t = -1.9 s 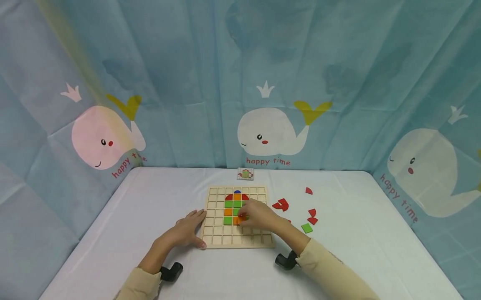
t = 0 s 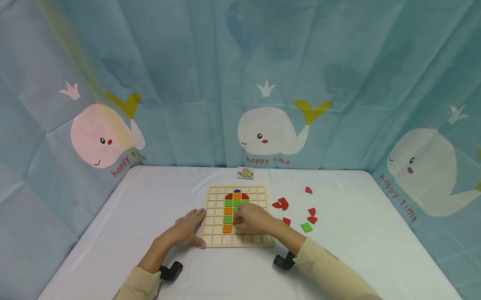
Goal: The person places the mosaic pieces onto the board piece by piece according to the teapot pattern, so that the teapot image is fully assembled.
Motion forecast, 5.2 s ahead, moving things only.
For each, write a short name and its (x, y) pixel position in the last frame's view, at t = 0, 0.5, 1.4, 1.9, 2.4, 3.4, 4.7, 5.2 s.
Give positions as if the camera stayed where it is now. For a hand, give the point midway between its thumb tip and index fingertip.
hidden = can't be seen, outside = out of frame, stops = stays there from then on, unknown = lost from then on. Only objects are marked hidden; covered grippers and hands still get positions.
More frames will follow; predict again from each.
green square tile: (307, 227) hidden hidden (307, 227) (307, 227) (279, 219) (242, 221) (236, 225)
right hand: (230, 228) (251, 222) (292, 228) (299, 232) (300, 232) (271, 223) (233, 228) (228, 232)

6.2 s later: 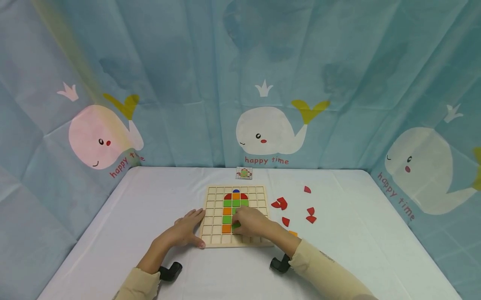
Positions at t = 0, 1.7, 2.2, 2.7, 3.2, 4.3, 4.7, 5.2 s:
orange square tile: (293, 234) (291, 235) (294, 236) (295, 237) (295, 236) (274, 223) (264, 222) (254, 223)
right hand: (228, 233) (284, 242) (288, 243) (288, 243) (289, 243) (267, 228) (257, 226) (246, 229)

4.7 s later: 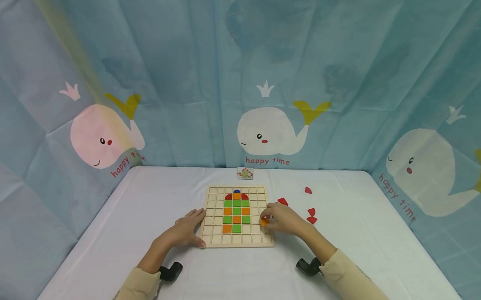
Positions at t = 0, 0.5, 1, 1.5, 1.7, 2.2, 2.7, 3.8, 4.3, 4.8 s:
orange square tile: (265, 223) (255, 223) (247, 226) stops
right hand: (257, 226) (247, 229) (239, 232) (238, 232) (237, 233) (245, 223) (268, 204) (305, 192) stops

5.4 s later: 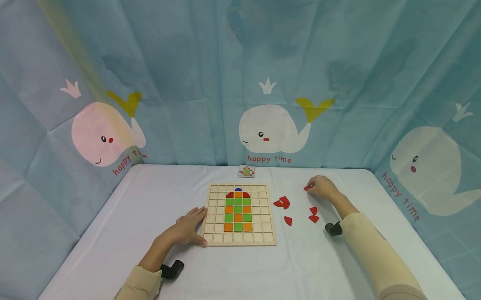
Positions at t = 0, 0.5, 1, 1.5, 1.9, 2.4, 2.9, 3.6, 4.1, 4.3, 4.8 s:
red quarter-circle tile: (307, 187) (297, 183) (282, 180) (270, 180) (259, 181) (239, 188) (219, 199) (211, 210) stops
right hand: (305, 191) (292, 185) (278, 182) (265, 182) (253, 184) (233, 190) (213, 202) (205, 212) (211, 209) (218, 207) (243, 200)

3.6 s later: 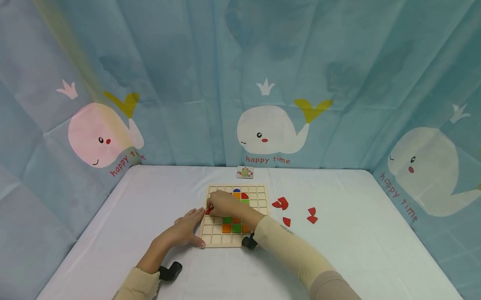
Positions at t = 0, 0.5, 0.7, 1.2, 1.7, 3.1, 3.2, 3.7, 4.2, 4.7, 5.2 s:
red quarter-circle tile: (312, 211) (312, 211) (312, 211) (312, 211) hidden (314, 207) (314, 207) (315, 207) (314, 206) (305, 204) (285, 200)
right hand: (203, 213) (209, 211) (217, 208) (241, 201) (273, 202) (309, 213) (309, 213) (309, 213) (308, 213) (299, 209) (280, 204)

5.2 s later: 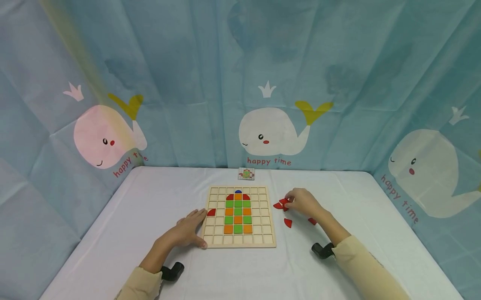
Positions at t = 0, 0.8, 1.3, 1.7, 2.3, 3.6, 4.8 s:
red quarter-circle tile: (286, 201) (250, 195) (228, 201) (219, 206) (219, 210) stops
right hand: (281, 205) (243, 199) (221, 207) (213, 211) (212, 214) (245, 198) (274, 209)

